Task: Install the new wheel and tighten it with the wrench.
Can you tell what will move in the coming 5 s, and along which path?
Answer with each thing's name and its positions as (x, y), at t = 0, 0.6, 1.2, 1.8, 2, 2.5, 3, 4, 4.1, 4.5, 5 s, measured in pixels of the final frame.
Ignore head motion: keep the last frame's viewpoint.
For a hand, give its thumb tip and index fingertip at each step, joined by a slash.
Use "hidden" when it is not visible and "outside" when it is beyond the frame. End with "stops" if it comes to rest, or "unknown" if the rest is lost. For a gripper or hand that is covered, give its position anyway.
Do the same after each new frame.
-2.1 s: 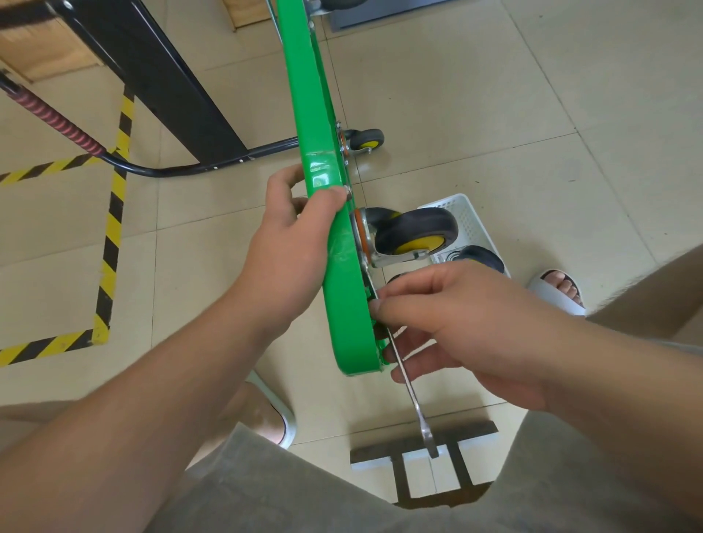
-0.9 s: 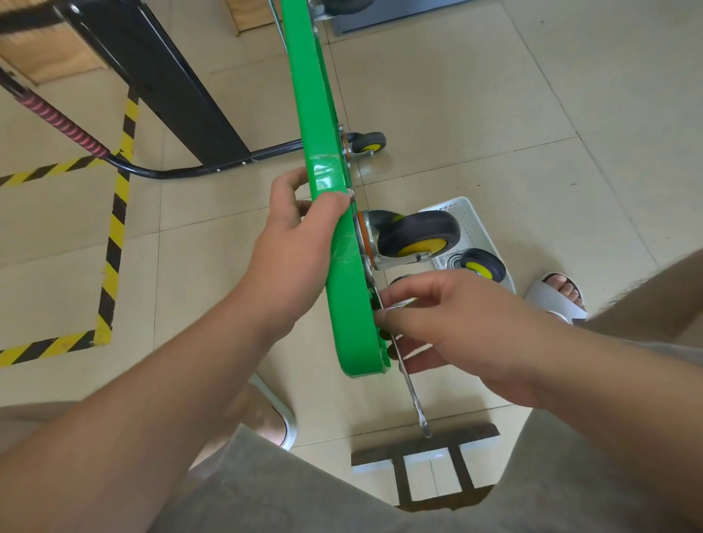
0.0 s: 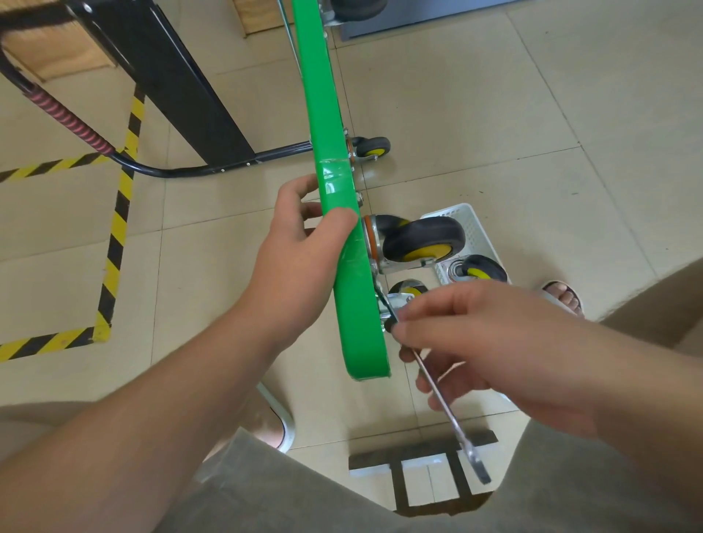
silver wrench: (428, 376) (401, 358) (419, 321) (436, 381) (421, 369) (403, 357) (417, 340) (400, 357) (400, 357) (413, 354) (426, 383)
right hand: (395, 337)/(392, 346) (382, 327)/(369, 315) (375, 280)/(368, 295) (405, 348)/(400, 350) (398, 331)/(390, 332) (384, 317)/(370, 326) (384, 296)/(374, 311) (384, 324)/(370, 315) (383, 324)/(370, 318) (383, 304)/(376, 325) (395, 334)/(391, 342)

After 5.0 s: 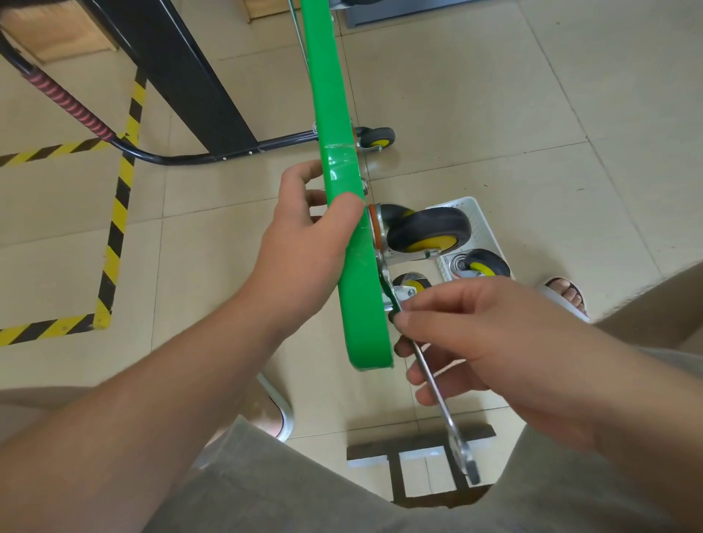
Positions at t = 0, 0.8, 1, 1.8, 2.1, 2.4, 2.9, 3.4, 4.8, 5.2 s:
green flatbed cart: (343, 178) (340, 178) (339, 177) (341, 177) (339, 176) (340, 176) (341, 176) (341, 174) (336, 205) (332, 216)
silver wrench: (428, 375) (401, 344) (407, 357) (414, 362) (401, 338) (396, 335) (400, 350) (417, 363) (486, 319) (485, 325)
left hand: (355, 194)/(340, 163) (354, 194)/(341, 162) (351, 193)/(339, 161) (358, 196)/(343, 164) (356, 196)/(343, 163) (356, 196)/(343, 164) (354, 195)/(340, 164) (356, 193)/(342, 164) (352, 200)/(347, 160) (344, 211)/(350, 163)
right hand: (398, 325)/(394, 332) (384, 309)/(373, 300) (387, 306)/(377, 315) (396, 330)/(392, 325) (384, 307)/(376, 293) (382, 299)/(368, 294) (383, 293)/(372, 315) (395, 336)/(394, 335) (483, 304)/(488, 307) (486, 301)/(483, 295)

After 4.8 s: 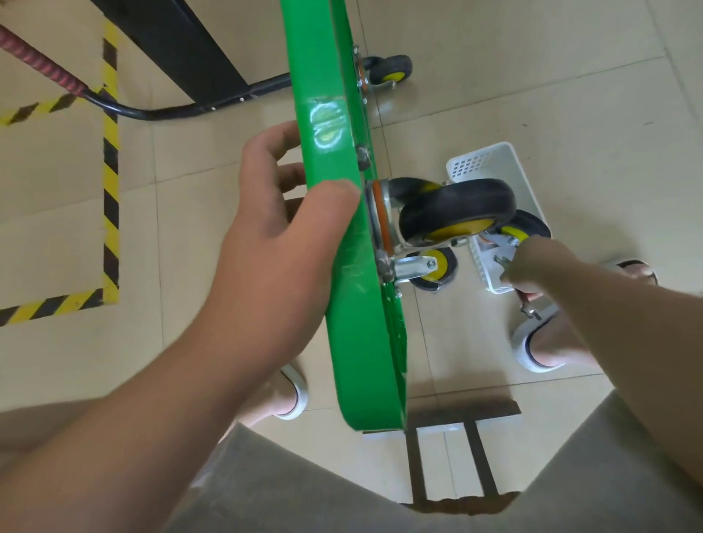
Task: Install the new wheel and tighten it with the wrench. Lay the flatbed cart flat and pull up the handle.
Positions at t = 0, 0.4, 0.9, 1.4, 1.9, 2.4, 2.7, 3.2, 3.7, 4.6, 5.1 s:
green flatbed cart: (338, 165) (334, 180) (329, 183) (339, 159) (347, 97) stops
silver wrench: (516, 288) (514, 292) (503, 298) (499, 283) (497, 271) stops
left hand: (341, 186)/(334, 119) (333, 200)/(339, 124) (327, 204)/(333, 124) (346, 170)/(332, 123) (296, 210)/(301, 197) (219, 149)/(176, 91) (227, 84)/(190, 34) outside outside unknown
right hand: (516, 278)/(522, 283) (519, 272)/(515, 264) (506, 278)/(502, 253) (504, 261)/(509, 259) (535, 235)/(528, 240) (438, 19)/outside outside outside unknown

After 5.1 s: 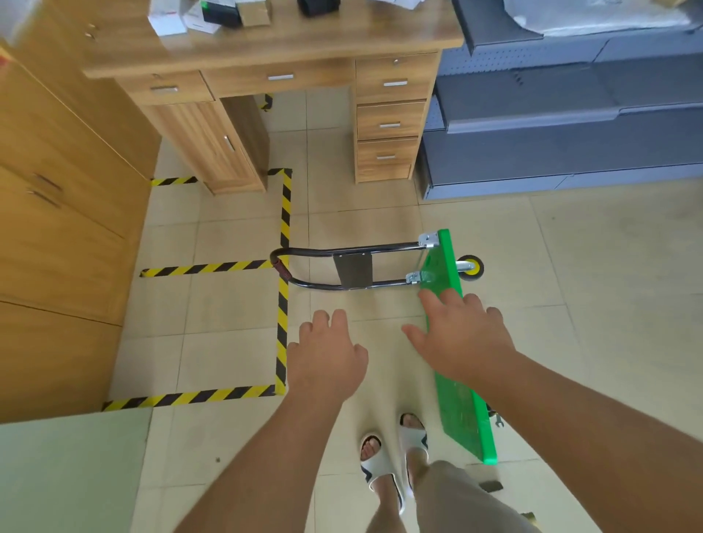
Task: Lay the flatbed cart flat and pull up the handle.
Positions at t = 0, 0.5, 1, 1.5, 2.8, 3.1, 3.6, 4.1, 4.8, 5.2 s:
green flatbed cart: (456, 363) (456, 363) (456, 363) (456, 363) (375, 248) (376, 248) (379, 246) (359, 246) (334, 246) (337, 229)
left hand: (354, 338)/(342, 317) (357, 282)/(343, 266) (336, 250)/(328, 238) (301, 209)/(298, 203) (287, 257)/(287, 256) (291, 258)/(289, 259) (286, 255)/(285, 257) (257, 233)/(256, 235) (278, 203)/(279, 202) (298, 187)/(298, 181)
right hand: (405, 322)/(425, 301) (416, 258)/(426, 240) (399, 218)/(410, 202) (334, 191)/(348, 187) (309, 257)/(311, 256) (309, 257)/(310, 255) (310, 253)/(310, 251) (284, 239)/(286, 236) (305, 220)/(305, 217) (312, 191)/(314, 191)

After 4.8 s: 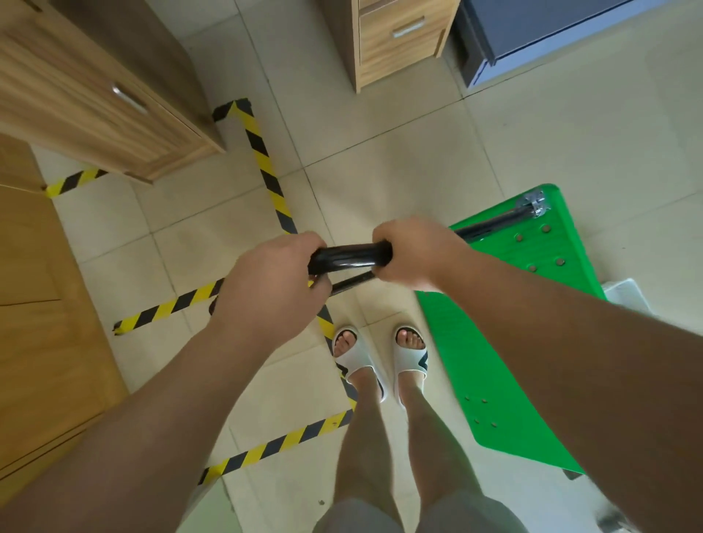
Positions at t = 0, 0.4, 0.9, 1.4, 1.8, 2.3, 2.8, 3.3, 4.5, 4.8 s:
green flatbed cart: (505, 341) (517, 334) (542, 331) (551, 323) (538, 324) (516, 338) (557, 341) (597, 331) (577, 371) (598, 418)
left hand: (324, 266)/(325, 260) (367, 221)/(366, 208) (317, 262)/(316, 260) (441, 228)/(420, 227) (496, 202)/(481, 202) (539, 195)/(526, 197) (529, 205)/(531, 205) (563, 223)/(553, 195) (652, 279)/outside (684, 355)/outside
right hand: (381, 266)/(381, 262) (401, 216)/(413, 221) (543, 153)/(550, 160) (641, 103)/(658, 100) outside outside outside (683, 205)/(673, 208) outside outside

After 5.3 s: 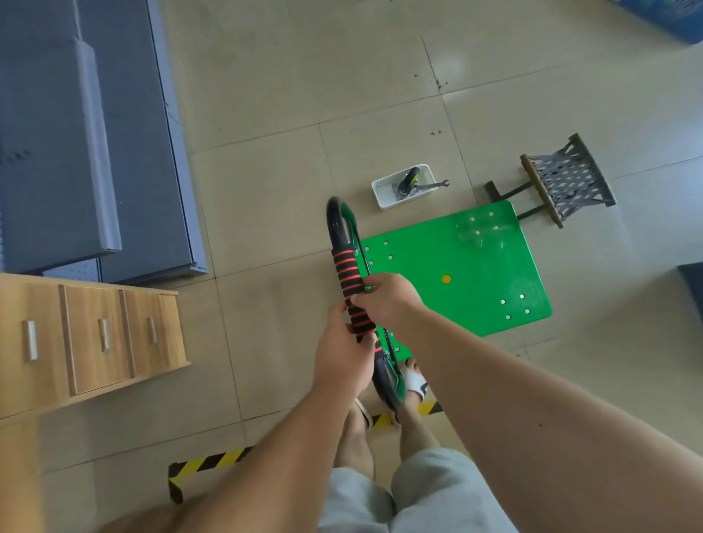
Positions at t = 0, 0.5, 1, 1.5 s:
green flatbed cart: (446, 279) (382, 297) (362, 304) (419, 294)
left hand: (368, 331)/(356, 307) (282, 353)/(269, 331) (259, 354)/(248, 336) (335, 335)/(326, 318)
right hand: (355, 296)/(352, 288) (266, 322)/(266, 316) (245, 327)/(251, 324) (324, 307)/(323, 309)

